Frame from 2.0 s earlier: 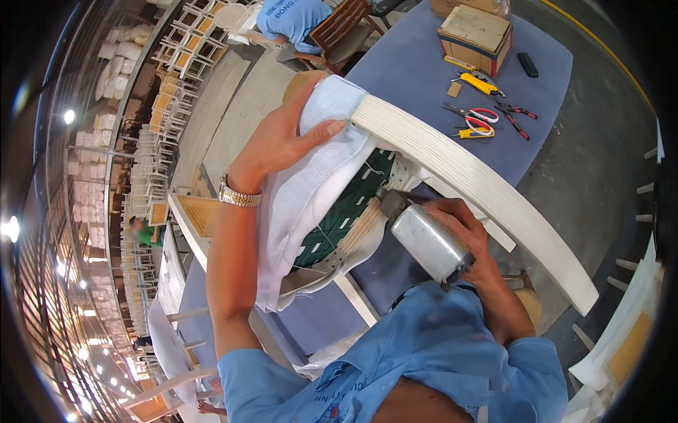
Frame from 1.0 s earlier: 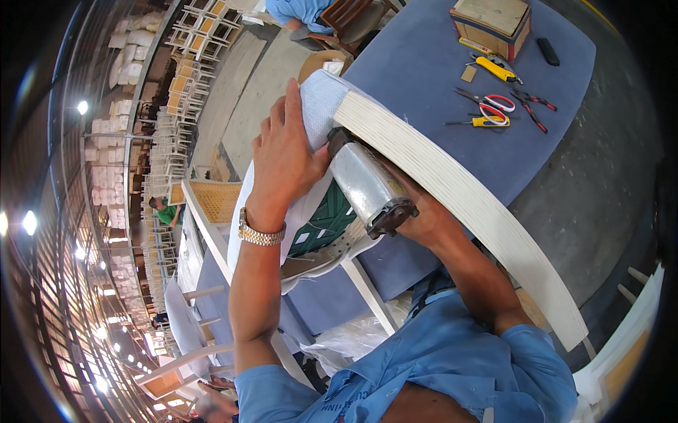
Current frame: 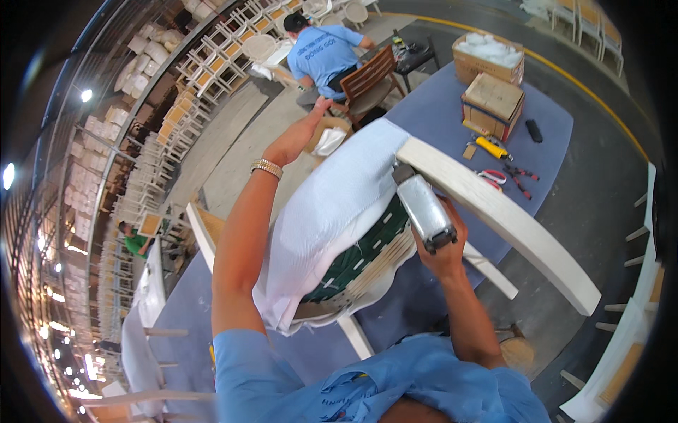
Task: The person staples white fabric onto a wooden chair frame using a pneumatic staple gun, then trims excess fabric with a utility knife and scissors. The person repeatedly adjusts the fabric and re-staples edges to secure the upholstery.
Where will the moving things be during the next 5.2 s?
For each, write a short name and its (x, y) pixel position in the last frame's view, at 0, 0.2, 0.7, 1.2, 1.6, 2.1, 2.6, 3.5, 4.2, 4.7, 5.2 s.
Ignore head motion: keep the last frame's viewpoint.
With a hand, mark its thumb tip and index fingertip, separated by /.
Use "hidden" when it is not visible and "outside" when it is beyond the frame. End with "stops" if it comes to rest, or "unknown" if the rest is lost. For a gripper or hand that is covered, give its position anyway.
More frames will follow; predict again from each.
silver pneumatic staple gun: (424, 209) (432, 212) (441, 223) (421, 216) (426, 217) (429, 224) (407, 245) (421, 230) (425, 221) (400, 254) (390, 261)
white wooden chair with fabric seat: (350, 227) (350, 227) (350, 227) (350, 232) (364, 243) (371, 243) (366, 240) (357, 232) (361, 245) (359, 244) (370, 221)
left hand: (321, 104)/(328, 101) (298, 53)/(311, 48) (329, 132)/(345, 113) (353, 125)/(365, 124) (389, 174)/(370, 130) (389, 193)/(365, 138) (370, 203)/(369, 139) (347, 192)/(350, 132) (377, 207)/(351, 147) (360, 218)/(349, 155) (352, 225)/(353, 156)
right hand: (415, 221)/(425, 196) (420, 225)/(429, 196) (427, 226)/(433, 202) (414, 234)/(425, 199) (421, 236)/(433, 198) (422, 245)/(436, 204) (410, 265)/(422, 218) (410, 254)/(423, 213) (414, 240)/(429, 210) (398, 277)/(407, 233) (393, 284)/(395, 241)

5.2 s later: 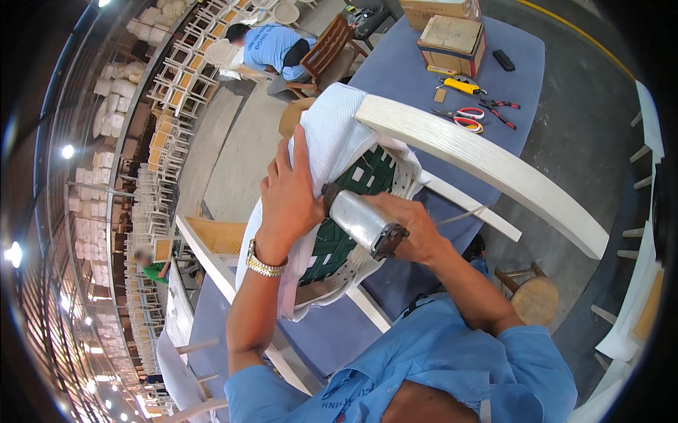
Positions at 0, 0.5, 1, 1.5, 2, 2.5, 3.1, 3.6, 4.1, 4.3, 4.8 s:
silver pneumatic staple gun: (363, 220) (369, 198) (377, 200) (368, 222) (359, 237) (354, 247) (415, 251) stops
white wooden chair with fabric seat: (334, 185) (311, 207) (312, 218) (324, 216) (328, 193) (328, 196) (306, 221) (304, 224) (301, 222) (305, 219) (331, 195)
left hand: (319, 194)/(296, 127) (256, 169)/(252, 129) (299, 176)/(292, 140) (314, 200)/(279, 151) (313, 209)/(281, 149) (308, 213)/(291, 145) (274, 219)/(235, 185) (278, 211)/(268, 208) (293, 211)/(268, 190) (291, 213)/(266, 191) (272, 220)/(259, 202)
right hand: (372, 243)/(358, 198) (368, 217)/(366, 185) (372, 216)/(371, 192) (369, 244)/(364, 201) (361, 257)/(354, 213) (359, 266)/(346, 223) (425, 259)/(420, 237) (240, 199)/(206, 156) (294, 115)/(300, 97) (319, 132)/(298, 122) (459, 173)/(403, 106)

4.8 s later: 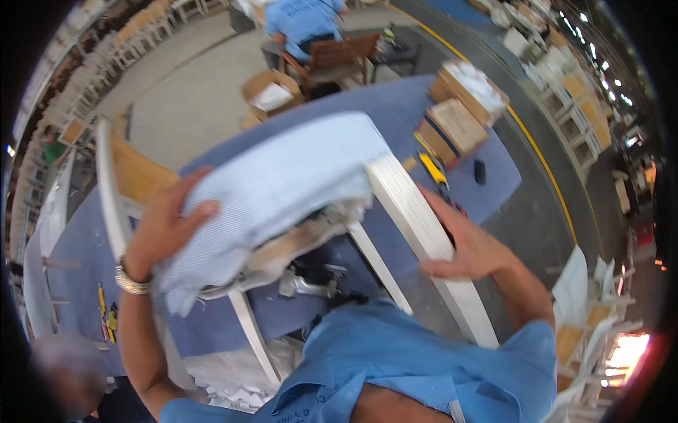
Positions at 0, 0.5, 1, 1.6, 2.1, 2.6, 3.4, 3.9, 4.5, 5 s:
yellow-handled staple remover: (401, 212) (401, 212) (403, 205) (359, 244) (310, 246) (304, 240) (305, 238) (302, 235) (286, 228) (280, 230)
white wooden chair with fabric seat: (286, 211) (259, 193) (244, 202) (245, 211) (251, 205) (256, 198) (259, 196) (258, 196) (258, 194) (258, 190)
left hand: (213, 204)/(207, 170) (211, 186)/(199, 157) (216, 183)/(196, 158) (221, 185)/(195, 157) (227, 225)/(190, 156) (226, 222)/(188, 157) (223, 223)/(188, 158) (223, 222)/(189, 157) (221, 223)/(187, 163) (226, 221)/(193, 159)
right hand: (424, 273)/(416, 185) (438, 158)/(418, 157) (410, 216)/(411, 202) (364, 252)/(362, 235) (308, 259)/(309, 232) (309, 249)/(303, 225) (311, 249)/(307, 223) (310, 246)/(305, 221) (293, 238)/(285, 215) (291, 219)/(268, 231)

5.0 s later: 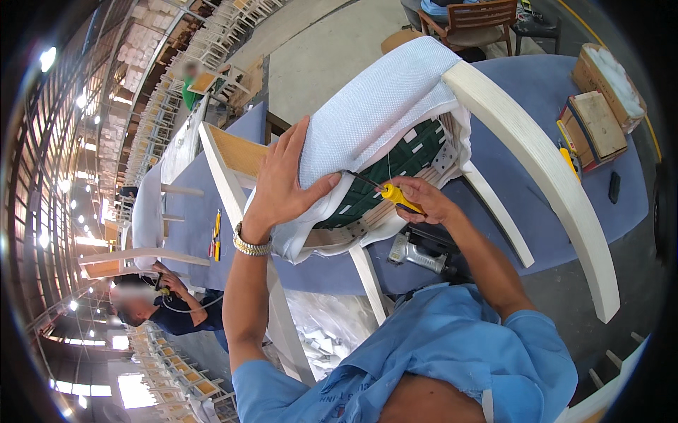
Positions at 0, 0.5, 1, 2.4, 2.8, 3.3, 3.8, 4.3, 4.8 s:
yellow-handled staple remover: (394, 195) (395, 187) (392, 189) (533, 203) stops
white wooden chair with fabric seat: (371, 153) (370, 151) (365, 153) (358, 172) (356, 158) (355, 155) (368, 165) (365, 154) (363, 163)
left hand: (335, 179)/(306, 118) (332, 179)/(303, 117) (335, 182)/(303, 118) (362, 241)/(325, 161) (361, 255)/(331, 168) (245, 122)/(268, 84) (355, 120)/(358, 86) (361, 163)/(330, 101) (366, 163)/(332, 103)
right hand: (405, 187)/(383, 194) (389, 195)/(401, 184) (388, 180)/(392, 200) (479, 173)/(467, 169) (370, 155)/(357, 187) (371, 167)/(359, 190) (379, 166)/(358, 175) (376, 177)/(363, 184) (422, 265)/(415, 243)

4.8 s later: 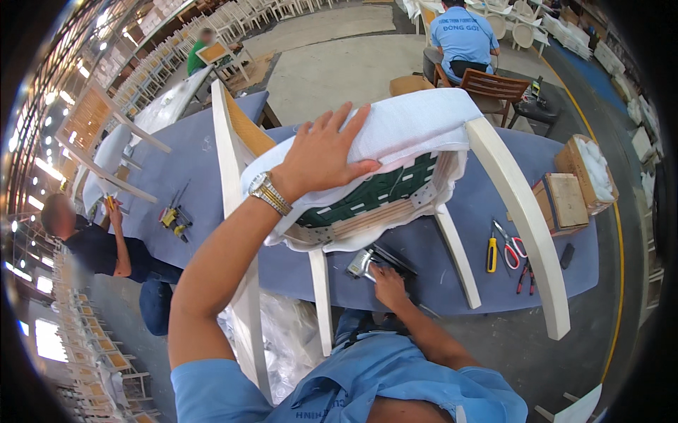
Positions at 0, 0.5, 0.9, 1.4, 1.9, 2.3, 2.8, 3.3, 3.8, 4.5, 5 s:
silver pneumatic staple gun: (373, 265) (413, 222) (391, 205) (376, 210) (399, 200) (405, 203) (359, 219) (343, 223) (371, 212) (346, 231) (330, 230)
left hand: (375, 167)/(365, 108) (370, 163)/(364, 108) (357, 163)/(363, 107) (344, 166)/(364, 107) (314, 97)/(318, 81) (349, 150)/(344, 111) (332, 176)/(340, 115) (320, 180)/(342, 120) (296, 107)/(302, 81) (317, 187)/(316, 126) (304, 185)/(317, 124)
right hand: (375, 286)/(374, 264) (394, 240)/(404, 216) (383, 220)/(392, 200) (368, 229)/(374, 206) (375, 222)/(386, 203) (384, 216)/(394, 200) (356, 239)/(364, 210) (337, 244)/(351, 204) (354, 232)/(364, 207) (335, 245)/(341, 225) (322, 250)/(335, 212)

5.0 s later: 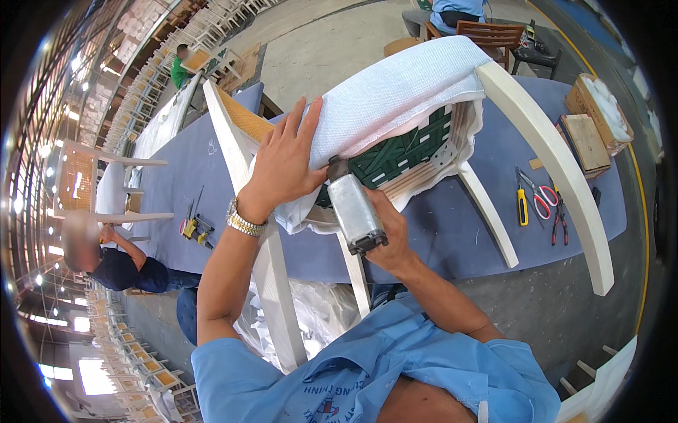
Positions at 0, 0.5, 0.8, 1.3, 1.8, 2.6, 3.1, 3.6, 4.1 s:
silver pneumatic staple gun: (354, 207) (359, 203) (384, 182) (390, 192) (348, 216) (335, 219) (329, 223) (370, 217) (482, 243)
white wooden chair with fabric seat: (381, 137) (371, 138) (362, 139) (375, 138) (382, 140) (384, 136) (386, 138) (377, 141) (377, 141)
left hand: (317, 164)/(317, 97) (316, 208)/(319, 134) (279, 103)/(277, 89) (322, 164)/(303, 105) (310, 175)/(302, 107) (298, 177)/(301, 107) (296, 181)/(301, 109) (265, 130)/(255, 93) (416, 261)/(432, 229)
right hand: (349, 230)/(356, 187) (350, 224)/(357, 186) (364, 208)/(370, 186) (364, 221)/(368, 199) (338, 239)/(342, 202) (330, 244)/(336, 201) (328, 242)/(330, 201) (350, 239)/(353, 211) (466, 251)/(475, 231)

